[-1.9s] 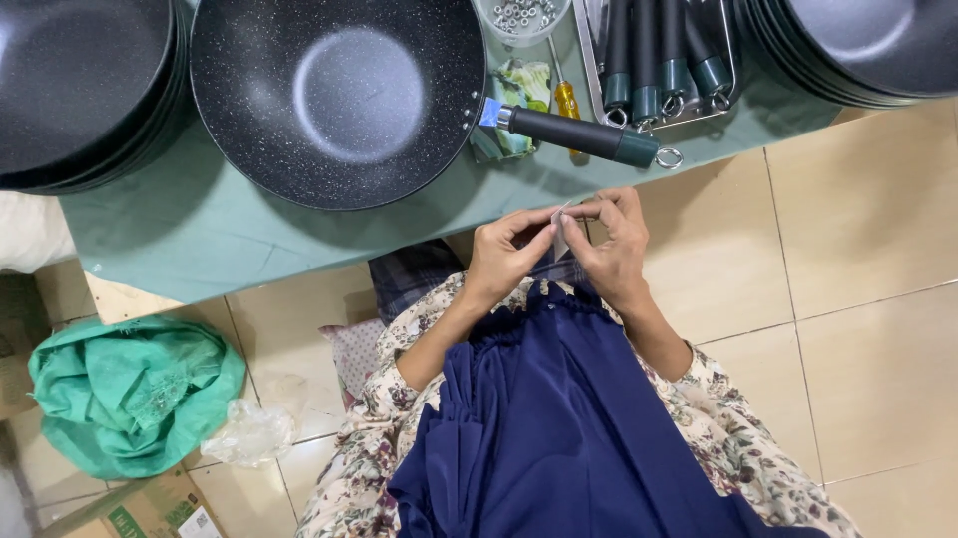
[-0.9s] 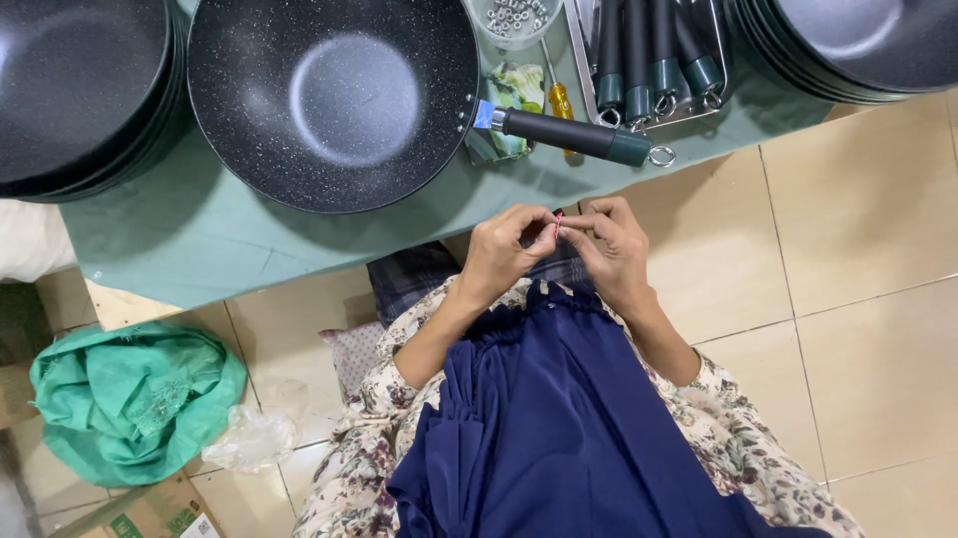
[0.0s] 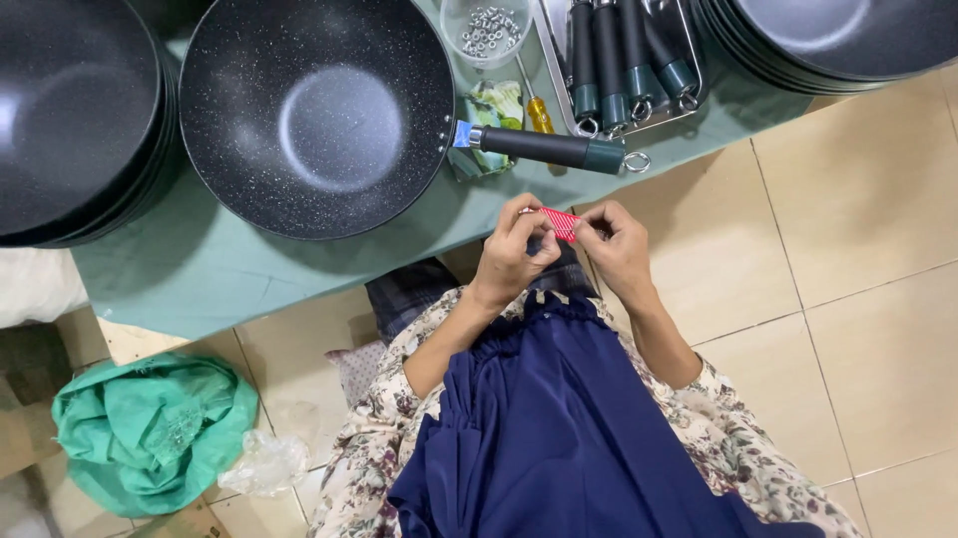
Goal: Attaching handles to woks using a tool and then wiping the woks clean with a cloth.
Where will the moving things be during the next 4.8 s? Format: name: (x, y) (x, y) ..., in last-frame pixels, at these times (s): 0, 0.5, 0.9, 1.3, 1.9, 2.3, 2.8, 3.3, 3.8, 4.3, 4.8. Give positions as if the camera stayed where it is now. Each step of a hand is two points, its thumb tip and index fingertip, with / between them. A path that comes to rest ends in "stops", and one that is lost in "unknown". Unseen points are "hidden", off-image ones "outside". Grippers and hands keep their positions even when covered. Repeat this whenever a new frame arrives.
red and white hang tag: (558, 224) (556, 225) (556, 221) (599, 215) (629, 202) (624, 196) hidden hidden hidden hidden (623, 192)
left hand: (547, 228)/(547, 226) (542, 203)/(544, 202) (542, 201)/(547, 199) (592, 206)/(595, 204) (629, 195)/(645, 179) (645, 164)/(653, 145) (627, 169)/(663, 118) (642, 153)/(672, 117) (636, 166)/(649, 127) (628, 164)/(653, 117) (636, 170)/(659, 124)
right hand: (578, 222)/(578, 220) (565, 238)/(562, 233) (594, 226)/(594, 227) (624, 199)/(620, 199) (637, 189)/(639, 169) (626, 182)/(679, 149) (624, 186)/(676, 153) (638, 182)/(658, 157) (637, 179)/(642, 170) (640, 171)/(642, 166) (639, 174)/(642, 175)

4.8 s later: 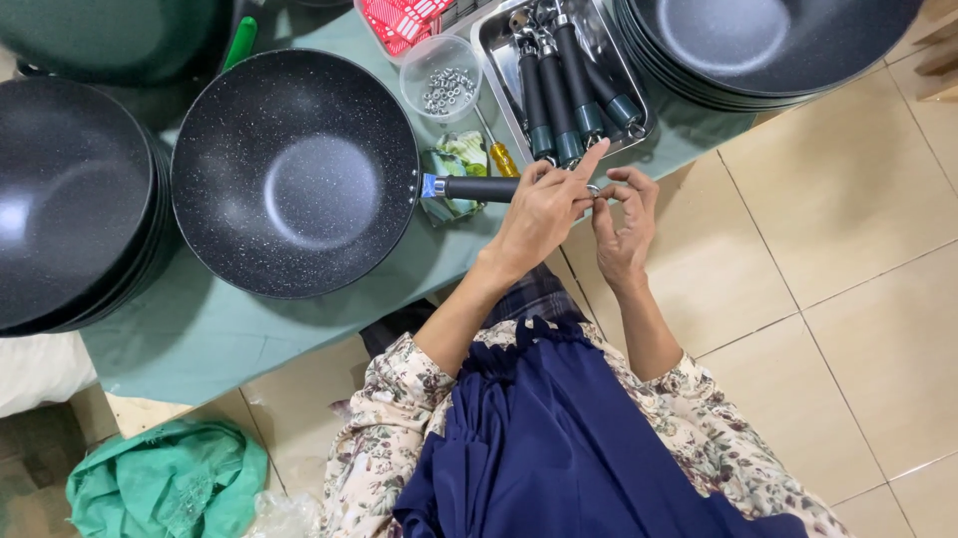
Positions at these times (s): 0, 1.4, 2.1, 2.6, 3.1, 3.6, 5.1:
red and white hang tag: (584, 214) hidden hidden (590, 218) (615, 187) hidden (587, 230)
left hand: (593, 192)/(602, 149) (595, 204)/(595, 195) (593, 202)/(590, 200) (597, 202)/(594, 196) (596, 198)/(591, 194) (596, 201)/(591, 195) (596, 209)/(593, 205)

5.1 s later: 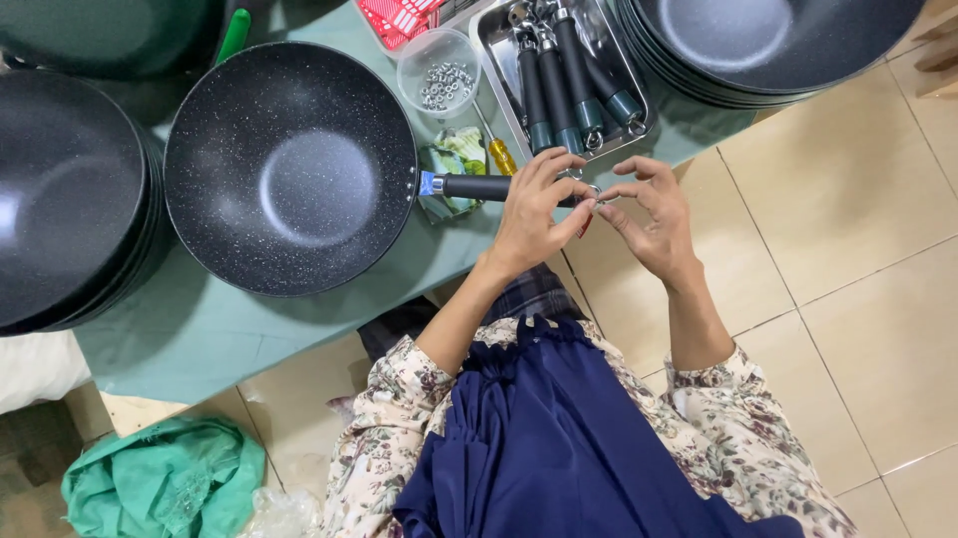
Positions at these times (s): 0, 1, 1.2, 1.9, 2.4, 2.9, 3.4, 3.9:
green and white patterned cloth: (454, 170) (454, 170) (454, 170) (448, 167) (468, 240) (500, 240) (488, 188) (472, 182)
left hand: (595, 203)/(592, 199) (534, 201)/(543, 190) (473, 228)/(479, 216) (448, 223)/(449, 216) (437, 232)/(428, 217) (504, 258)/(502, 240) (432, 197)/(446, 191) (412, 195)/(442, 188)
right hand: (599, 206)/(603, 195) (604, 197)/(605, 190) (583, 219)/(582, 216) (435, 202)/(433, 166) (481, 250)/(466, 218) (503, 271)/(510, 260) (506, 215)/(473, 169) (499, 205)/(461, 164)

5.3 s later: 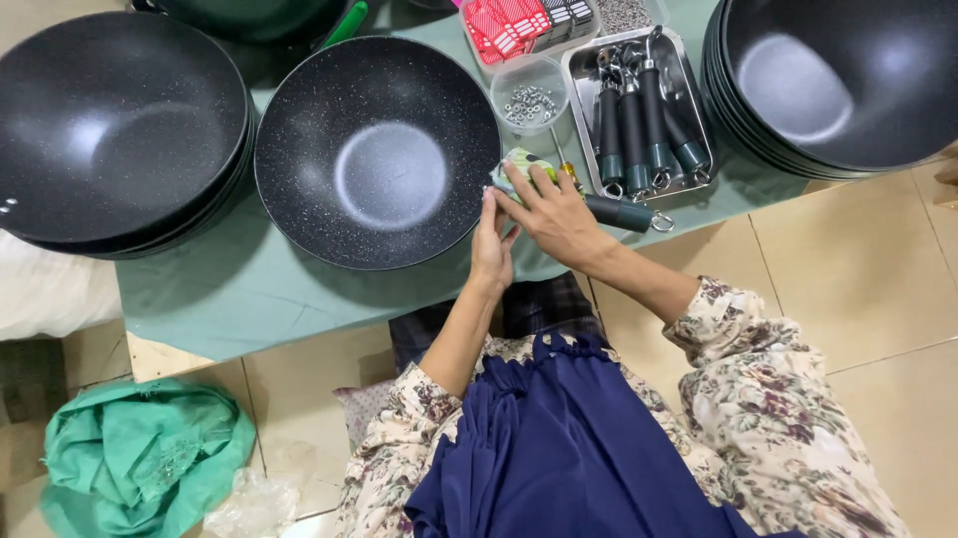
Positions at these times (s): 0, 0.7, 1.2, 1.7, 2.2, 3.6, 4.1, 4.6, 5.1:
green and white patterned cloth: (522, 173) (565, 200) (612, 203) (516, 186) (566, 192) (360, 129) (433, 136) (409, 197) (310, 108)
left hand: (487, 187)/(506, 187) (485, 191)/(511, 197) (486, 192)/(514, 200) (486, 186)/(511, 189) (487, 190)/(517, 195) (314, 255)/(292, 240) (314, 252)/(292, 238) (317, 251)/(279, 234) (326, 252)/(286, 228)
right hand: (507, 209)/(491, 189) (556, 218)/(531, 163) (612, 223)/(588, 183) (537, 211)/(502, 172) (583, 215)/(553, 176) (364, 185)/(361, 141) (441, 164)/(438, 152) (428, 204)/(421, 209) (327, 125)/(291, 95)

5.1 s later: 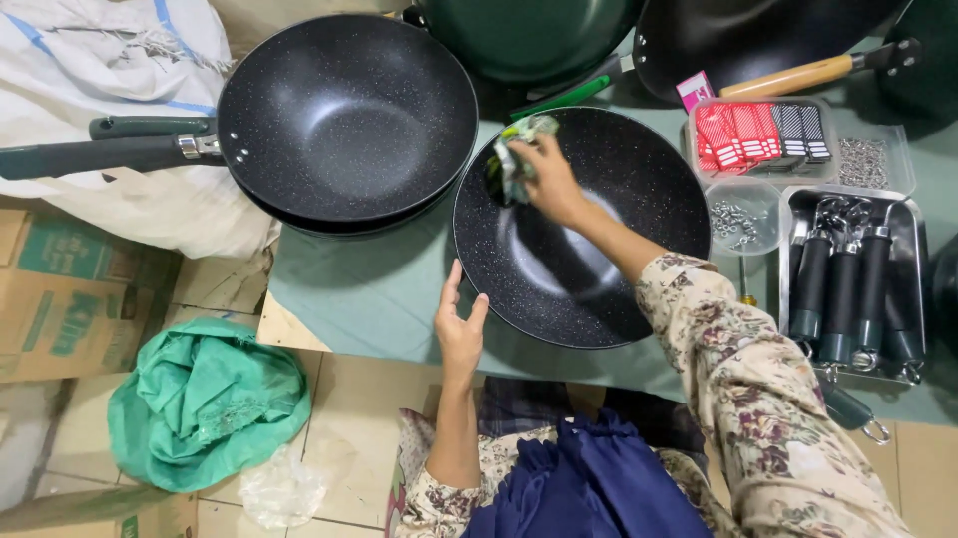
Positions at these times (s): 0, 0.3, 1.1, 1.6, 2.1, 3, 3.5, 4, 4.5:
green and white patterned cloth: (516, 157) (512, 266) (552, 282) (581, 311) (619, 242) (565, 110) (559, 97) (498, 184) (577, 220)
right hand: (522, 175)/(508, 141) (525, 273)/(507, 265) (569, 293)/(539, 279) (589, 326)/(579, 315) (622, 254)/(602, 253) (570, 136)/(553, 104) (551, 127)/(538, 98) (498, 208)/(484, 161) (593, 247)/(565, 227)

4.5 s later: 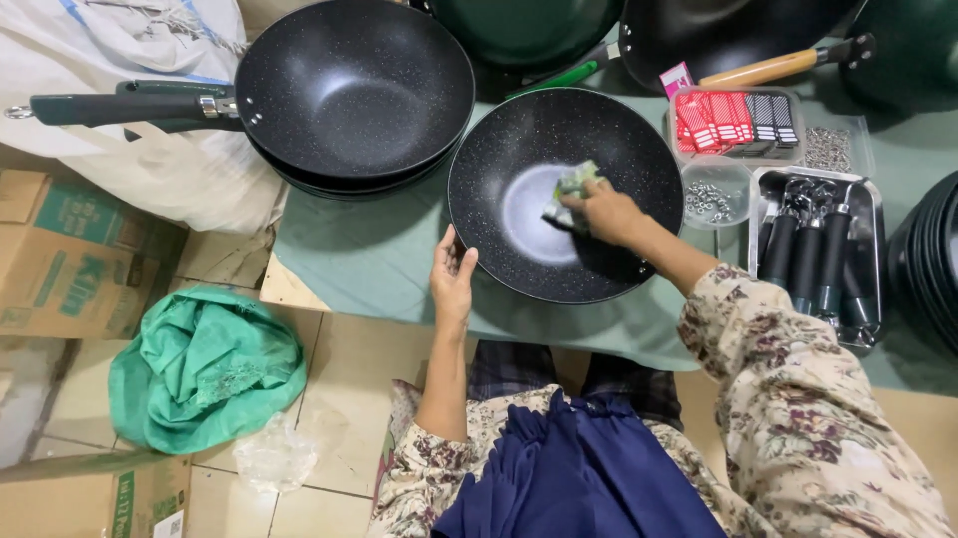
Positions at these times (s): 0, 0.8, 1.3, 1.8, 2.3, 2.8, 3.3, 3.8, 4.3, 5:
black speckled wok with green-tipped handle: (566, 197) (566, 199) (566, 200) (562, 202) (584, 204) (602, 208) (597, 208) (582, 223) (579, 225) (574, 222)
green and white patterned cloth: (573, 196) (640, 220) (664, 256) (765, 321) (760, 373) (686, 402) (644, 369) (577, 297) (683, 193) (605, 129)
left hand: (476, 252)/(450, 227) (476, 255)/(450, 232) (475, 255)/(448, 234) (471, 256)/(445, 235) (486, 260)/(449, 244) (623, 362)/(603, 315) (578, 367)/(561, 342) (461, 343)/(438, 328) (413, 273)/(401, 270) (405, 238)/(394, 240)
right hand: (588, 221)/(561, 203) (638, 239)/(642, 230) (668, 289)/(657, 269) (772, 356)/(761, 317) (758, 410)/(756, 361) (676, 448)/(674, 391) (651, 406)/(637, 368) (572, 307)/(581, 307) (672, 226)/(672, 217) (621, 148)/(614, 103)

